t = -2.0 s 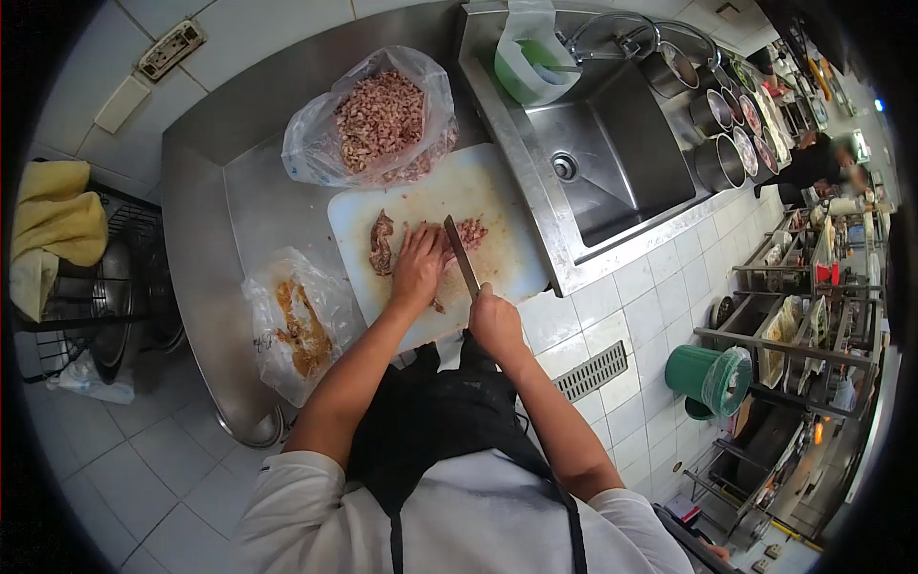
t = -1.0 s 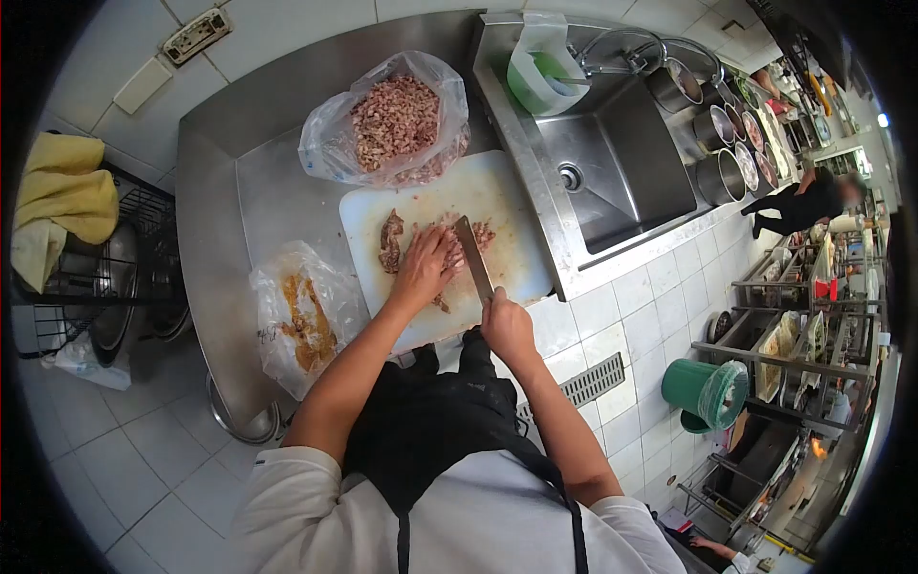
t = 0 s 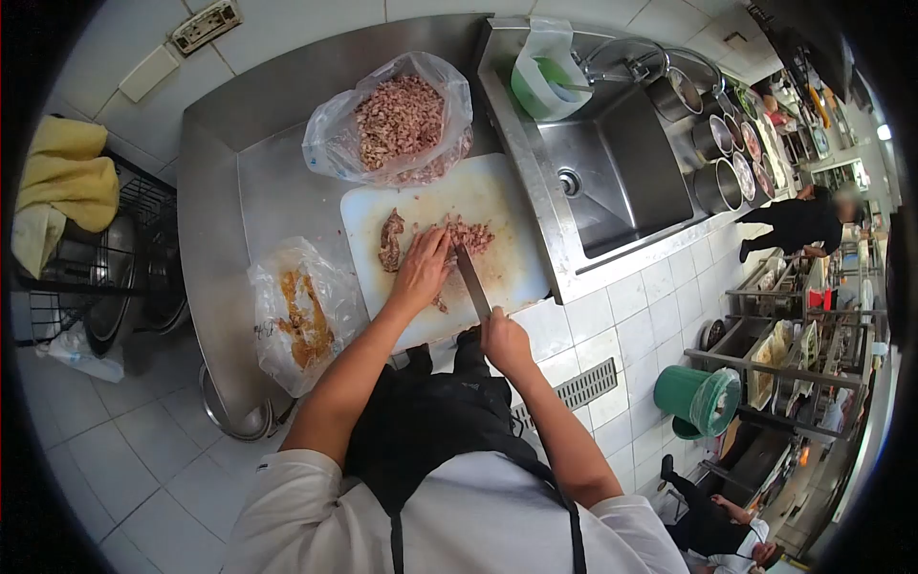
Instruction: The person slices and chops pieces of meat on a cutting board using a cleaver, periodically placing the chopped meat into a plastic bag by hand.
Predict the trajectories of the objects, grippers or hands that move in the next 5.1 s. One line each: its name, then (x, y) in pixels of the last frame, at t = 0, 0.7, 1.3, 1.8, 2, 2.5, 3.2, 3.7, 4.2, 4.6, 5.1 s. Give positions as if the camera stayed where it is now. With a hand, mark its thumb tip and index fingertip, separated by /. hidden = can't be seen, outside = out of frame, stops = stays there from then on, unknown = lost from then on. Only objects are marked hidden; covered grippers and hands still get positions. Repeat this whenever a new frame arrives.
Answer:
steel cleaver: (473, 286) (458, 257) (469, 283) (454, 255) (445, 235) (466, 271) (443, 240) (457, 266) (439, 238) (465, 296) (444, 261)
left hand: (449, 266)/(446, 233) (448, 265)/(443, 236) (448, 268)/(438, 231) (443, 266)/(437, 233) (440, 265)/(436, 234) (441, 270)/(433, 236) (439, 266)/(435, 236) (436, 272)/(430, 239) (436, 270)/(432, 240) (434, 267)/(430, 239) (428, 265)/(428, 244)
right hand: (486, 322)/(494, 323) (468, 296)/(476, 300) (482, 319)/(489, 321) (467, 295)/(473, 296) (455, 276)/(463, 277) (477, 312)/(487, 316) (455, 279)/(463, 283) (470, 308)/(478, 311) (450, 278)/(459, 280) (480, 333)/(490, 334) (459, 303)/(466, 303)

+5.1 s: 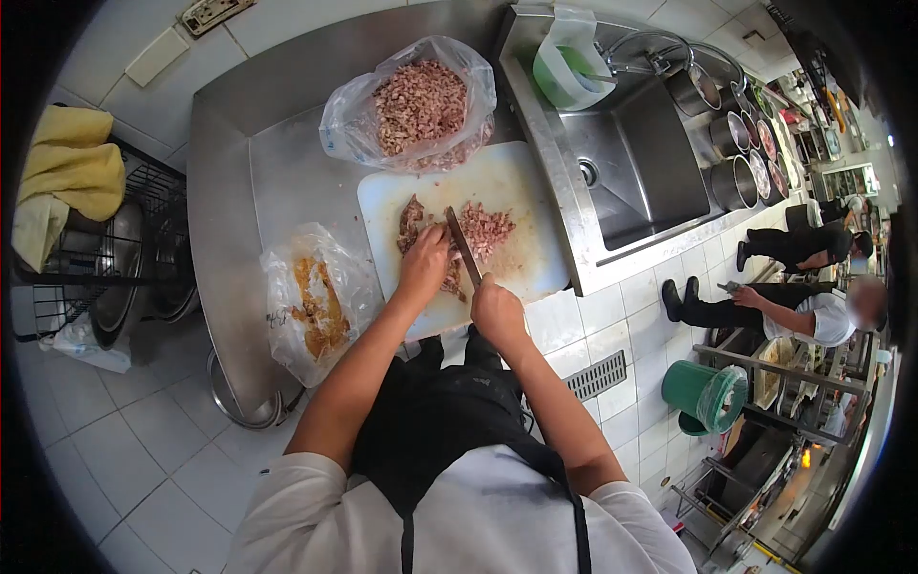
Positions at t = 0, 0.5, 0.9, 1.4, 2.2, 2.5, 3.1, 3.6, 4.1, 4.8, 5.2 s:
steel cleaver: (465, 250) (463, 247) (482, 281) (468, 255) (469, 257) (474, 258) (448, 229) (482, 278) (457, 253) (495, 263) (538, 236)
left hand: (449, 253)/(449, 232) (445, 256)/(446, 235) (450, 256)/(447, 229) (453, 253)/(445, 225) (449, 246)/(444, 228) (447, 250)/(439, 226) (442, 249)/(442, 239) (442, 245)/(438, 227) (435, 245)/(439, 239) (440, 235)/(442, 216) (445, 298)/(437, 263)
right hand: (480, 292)/(486, 293) (478, 288)/(485, 286) (496, 318)/(505, 322) (484, 295)/(493, 300) (485, 296)/(493, 296) (492, 299)/(500, 301) (467, 267)/(475, 267) (502, 312)/(513, 315) (480, 294)/(486, 294) (508, 298)/(517, 305) (542, 269)/(549, 278)

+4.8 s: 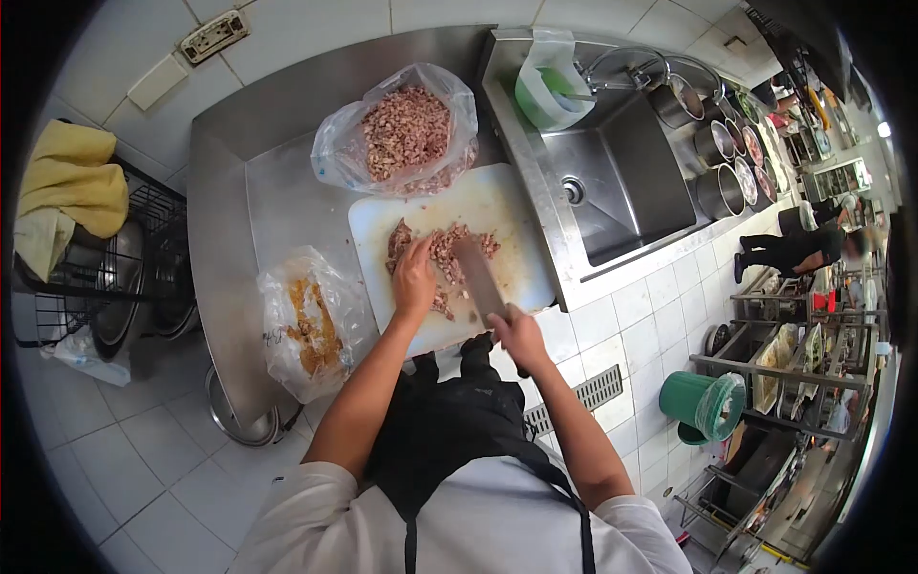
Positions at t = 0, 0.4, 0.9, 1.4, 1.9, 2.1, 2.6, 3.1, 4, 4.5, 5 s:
steel cleaver: (480, 283) (522, 255) (516, 291) (508, 318) (501, 324) (494, 317) (494, 317) (505, 301) (516, 284) (483, 277) (461, 219)
pile of chopped meat: (459, 248) (459, 248) (459, 248) (459, 248) (459, 248) (459, 248) (459, 248) (459, 248) (464, 259) (480, 263) (454, 208)
left hand: (427, 256)/(428, 239) (432, 316)/(424, 284) (473, 303)/(455, 265) (473, 297)/(476, 292) (479, 296)/(477, 293) (477, 298)/(474, 297) (476, 295)/(473, 294) (457, 283)/(457, 269) (470, 258)/(440, 225) (482, 264)/(472, 246) (459, 204)/(442, 186)
right hand: (493, 315)/(502, 322) (526, 287)/(534, 295) (524, 332)/(528, 336) (516, 359)/(524, 363) (509, 365)/(517, 370) (504, 356)/(509, 359) (506, 356)/(512, 358) (516, 343)/(525, 345) (522, 314)/(519, 326) (481, 315)/(482, 324) (466, 266)/(468, 275)

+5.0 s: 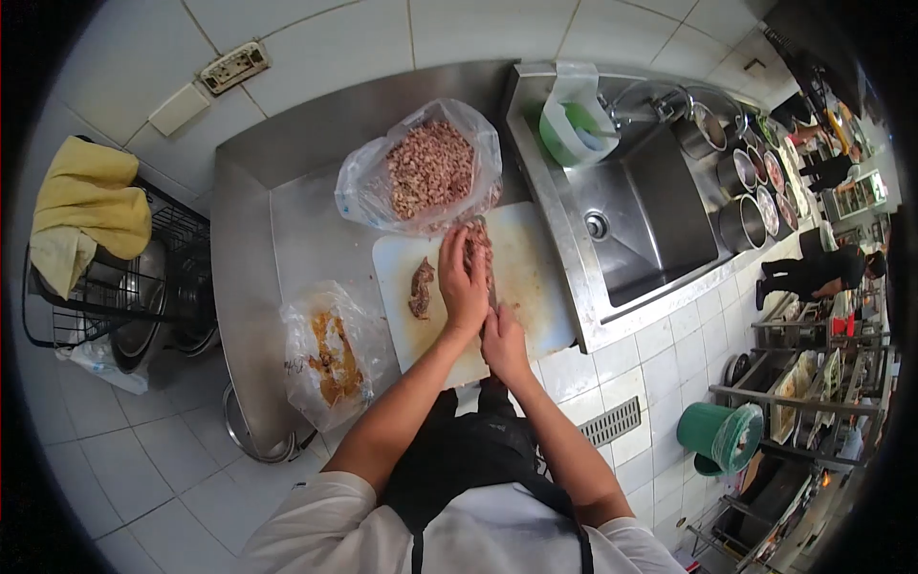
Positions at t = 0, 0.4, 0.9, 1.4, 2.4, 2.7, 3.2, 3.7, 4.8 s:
steel cleaver: (483, 263) (461, 174) (545, 274) (510, 294) (552, 338) (520, 339) (490, 315) (509, 254) (486, 240)
pile of chopped meat: (476, 254) (436, 152) hidden hidden hidden hidden hidden hidden hidden
left hand: (482, 250)/(465, 230) (449, 131)/(429, 120) (439, 144)/(439, 145) (476, 268)/(478, 262) (482, 277)/(480, 256) (489, 305)/(486, 287) (484, 310)/(485, 284) (435, 165)/(435, 163) (439, 183)/(443, 182)
right hand: (488, 310)/(489, 318) (460, 188)/(463, 196) (549, 316)/(555, 326) (525, 341)/(531, 333) (555, 374)/(554, 384) (522, 375)/(521, 384) (493, 355)/(491, 363) (521, 298)/(525, 305) (500, 285)/(503, 300)

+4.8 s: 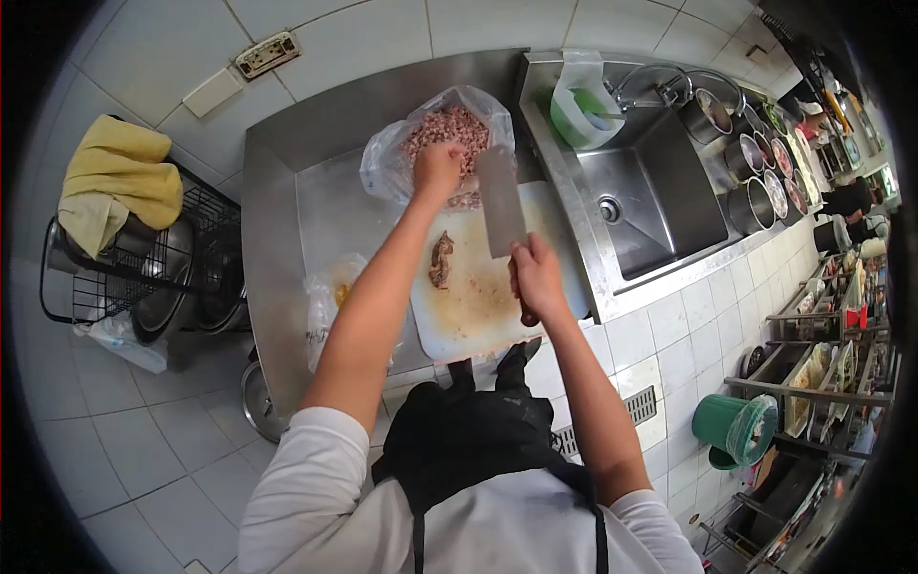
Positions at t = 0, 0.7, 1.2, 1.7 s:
steel cleaver: (501, 204) (544, 297) (549, 310) (539, 299)
brown strip of meat: (440, 260) (505, 261) (514, 278) (519, 284)
left hand: (457, 158)/(461, 158) (509, 262)/(497, 258) (513, 295)/(508, 278) (522, 290)/(521, 260)
right hand: (515, 246)/(518, 260) (549, 336)/(553, 345) (551, 347)/(556, 352) (541, 342)/(548, 340)

